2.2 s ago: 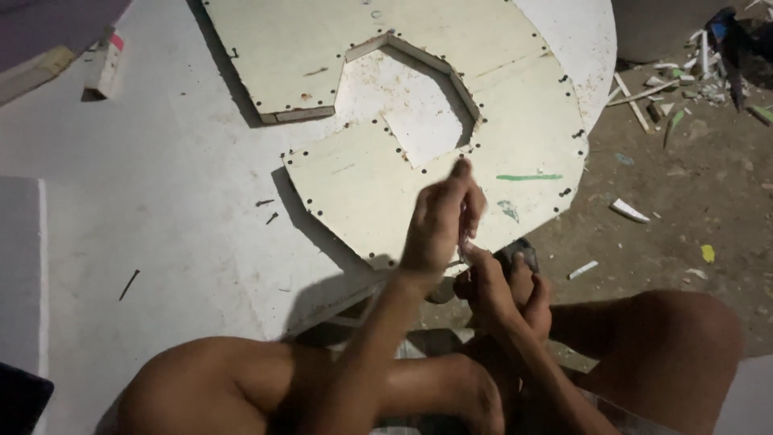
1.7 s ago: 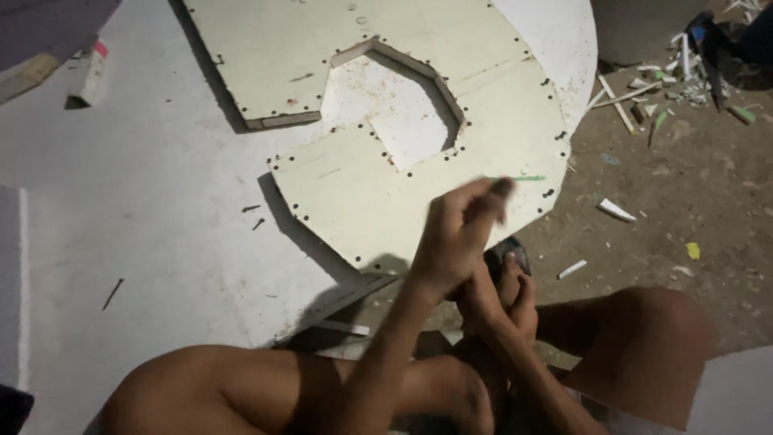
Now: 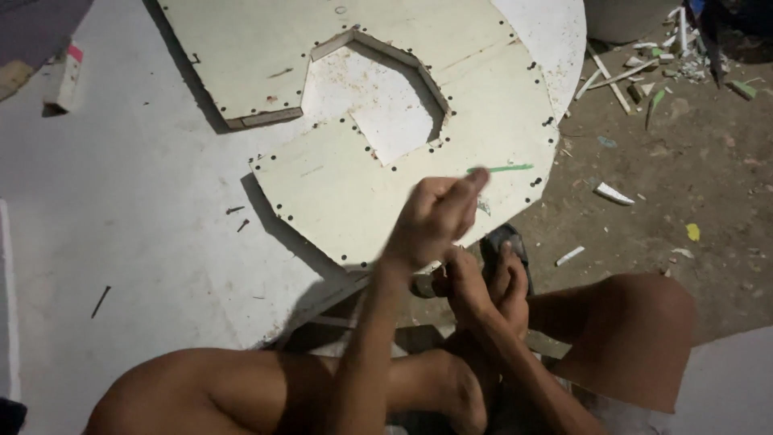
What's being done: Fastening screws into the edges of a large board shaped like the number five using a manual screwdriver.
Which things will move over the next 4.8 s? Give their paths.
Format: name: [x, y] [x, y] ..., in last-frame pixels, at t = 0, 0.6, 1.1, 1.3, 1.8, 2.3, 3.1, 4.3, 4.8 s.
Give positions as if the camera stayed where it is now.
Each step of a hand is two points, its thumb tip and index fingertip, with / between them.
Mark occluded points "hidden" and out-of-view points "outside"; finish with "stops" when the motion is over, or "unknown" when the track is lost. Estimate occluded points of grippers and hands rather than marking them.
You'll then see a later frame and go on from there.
large cream number five board: [475, 103] [475, 103] [475, 103] [475, 103] [475, 103] [475, 103] [474, 93] [465, 85] [467, 85]
red-handled screwdriver: [469, 199] hidden hidden hidden hidden [446, 221] [633, 198] [616, 174] [578, 183]
black screw: [536, 182] [536, 182] [536, 182] [536, 182] [536, 182] [536, 182] [536, 182] [536, 182] [534, 202]
left hand: [465, 176]/[460, 231] [450, 159]/[471, 217] [453, 158]/[459, 205] [472, 167]/[466, 218] [482, 164]/[483, 212] [469, 190]/[434, 231] [427, 268]/[435, 268] [390, 260]/[381, 297] [496, 225]/[494, 211]
right hand: [464, 260]/[501, 264] [473, 269]/[501, 241] [457, 245]/[463, 255] [465, 256]/[503, 245] [455, 225]/[448, 264] [446, 229]/[433, 258] [585, 199]/[576, 191] [596, 188]/[585, 194] [558, 192]/[546, 189]

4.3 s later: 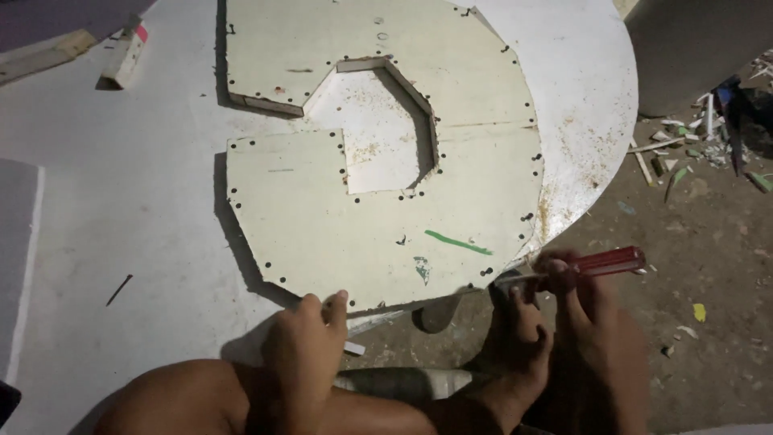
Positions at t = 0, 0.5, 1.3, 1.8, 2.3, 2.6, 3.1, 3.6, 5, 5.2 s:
red-handled screwdriver: [586, 266] [547, 265] [500, 236] [493, 233] [501, 252] [492, 245] [510, 247] hidden [495, 245] [503, 254]
left hand: [342, 294]/[324, 328] [458, 285]/[457, 271] [489, 245]/[488, 190] [496, 249]/[499, 218] [496, 260]/[514, 244] [515, 259]/[508, 219] [499, 260]/[512, 228] [514, 273]/[520, 252] [496, 247]/[507, 229] [503, 258]/[511, 250]
right hand: [560, 276]/[554, 277] [524, 268]/[515, 261] [517, 230]/[492, 244] [509, 275]/[503, 242] [496, 294]/[504, 229] [491, 267]/[495, 238] [499, 272]/[497, 247] [502, 283]/[506, 242] [498, 274]/[484, 231] [489, 270]/[493, 233]

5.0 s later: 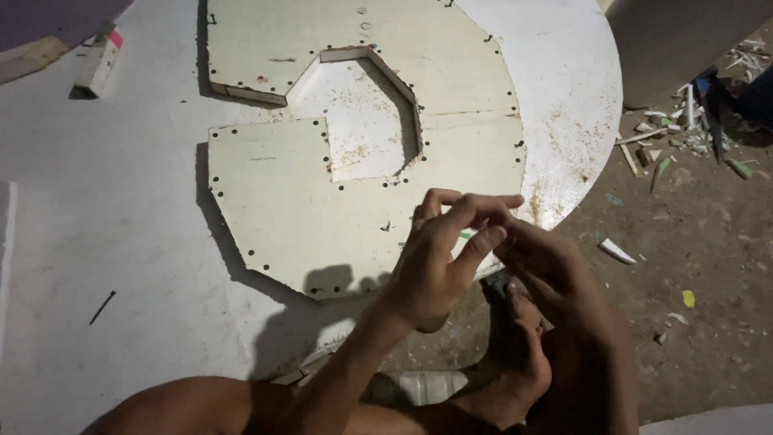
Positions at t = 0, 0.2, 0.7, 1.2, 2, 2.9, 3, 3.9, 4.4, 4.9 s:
red-handled screwdriver: [498, 234] [506, 243] [500, 233] [501, 235] [500, 239] [514, 231] [515, 233] [510, 238] [499, 228] [505, 252]
left hand: [501, 235]/[511, 218] [509, 246]/[516, 239] [492, 231]/[505, 216] [509, 240]/[516, 216] [512, 252]/[523, 219] [504, 236]/[525, 212] [498, 235]/[526, 215] [495, 237]/[519, 229] [507, 240]/[504, 209] [505, 261]/[506, 225]
right hand: [500, 265]/[485, 222] [491, 261]/[495, 224] [484, 249]/[487, 219] [486, 258]/[486, 245] [492, 264]/[502, 238] [497, 257]/[500, 223] [507, 263]/[494, 237] [497, 251]/[488, 230] [491, 251]/[508, 223] [503, 264]/[507, 238]

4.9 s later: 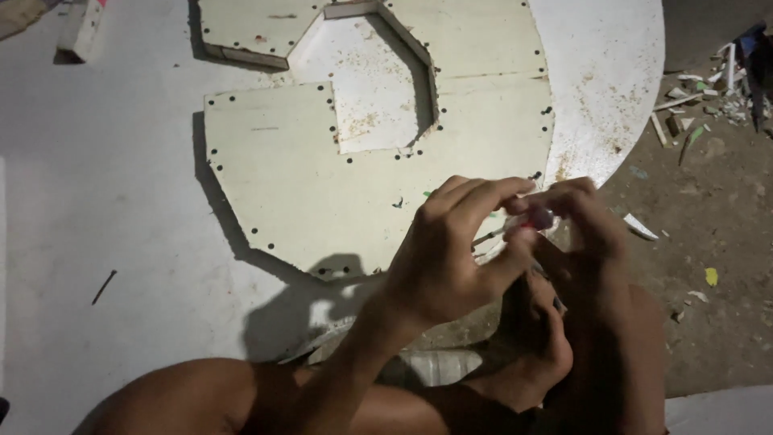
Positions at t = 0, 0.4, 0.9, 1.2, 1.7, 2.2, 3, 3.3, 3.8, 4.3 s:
red-handled screwdriver: [525, 224] [541, 218] [520, 203] [523, 205] [537, 193] [519, 220] [532, 204] [526, 200] stops
left hand: [528, 232]/[530, 193] [539, 230]/[561, 201] [535, 213]/[522, 179] [512, 210]/[537, 179] [555, 208]/[555, 172] [515, 228]/[539, 208] [525, 210]/[551, 189] [536, 205]/[545, 174] [538, 219]/[559, 178] [539, 204]/[540, 180]
right hand: [520, 237]/[526, 209] [530, 247]/[536, 198] [514, 229]/[524, 203] [521, 231]/[518, 195] [521, 284]/[544, 215] [525, 229]/[502, 212] [522, 223]/[515, 206] [500, 226]/[511, 192] [521, 231]/[516, 203] [501, 215]/[521, 203]

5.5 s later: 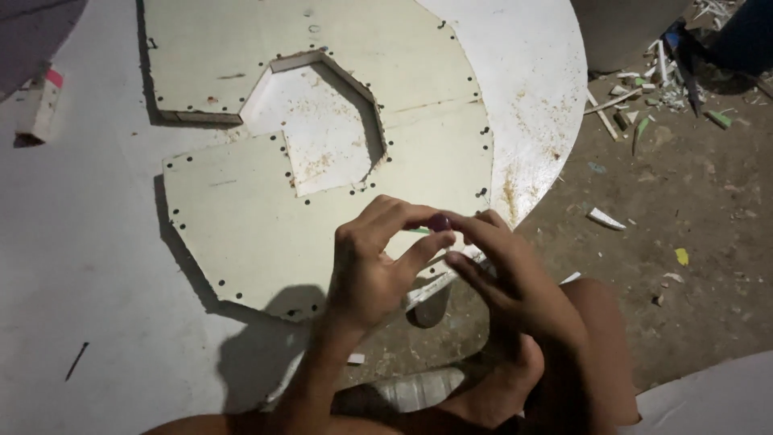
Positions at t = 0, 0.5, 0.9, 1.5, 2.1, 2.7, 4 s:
red-handled screwdriver: [437, 225] [450, 226] [449, 227] [454, 224] [454, 226] [456, 214] [522, 204]
left hand: [451, 239]/[441, 220] [475, 240]/[448, 201] [444, 241]/[466, 208] [475, 236]/[456, 213] [458, 234]/[464, 210] [465, 224]/[468, 196] [469, 238]/[451, 197]
right hand: [449, 259]/[437, 219] [450, 246]/[455, 226] [441, 240]/[458, 223] [447, 239]/[449, 216] [452, 247]/[440, 219] [445, 233]/[457, 222] [516, 207]/[521, 197]

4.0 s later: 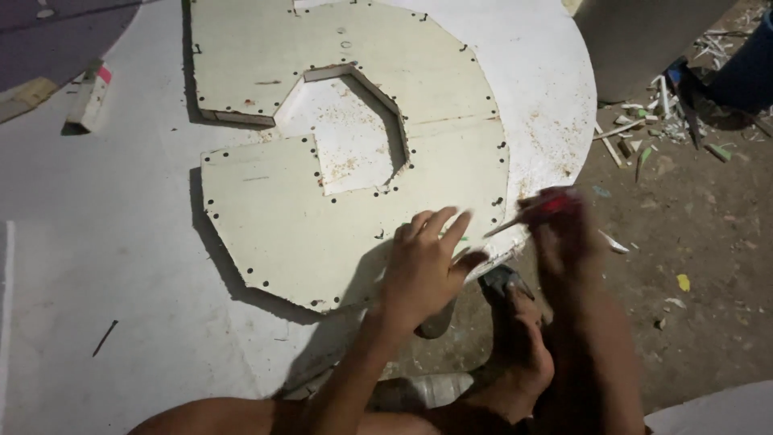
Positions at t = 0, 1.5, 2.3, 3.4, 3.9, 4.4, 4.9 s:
large cream number five board: [431, 133] [461, 137] [457, 132] stops
red-handled screwdriver: [537, 214] [560, 191] [559, 195] [561, 193] [545, 197] [538, 195] [538, 191]
left hand: [486, 244]/[469, 205] [456, 228]/[420, 189] [524, 224]/[516, 229] [530, 214]/[520, 228] [534, 219]/[521, 226] [520, 226]/[514, 230] [510, 223]/[506, 228]
right hand: [532, 217]/[536, 207] [555, 193]/[559, 176] [577, 202]/[562, 156] [582, 192]/[571, 162] [551, 218]/[565, 177] [557, 217]/[549, 164] [537, 197]/[549, 156]

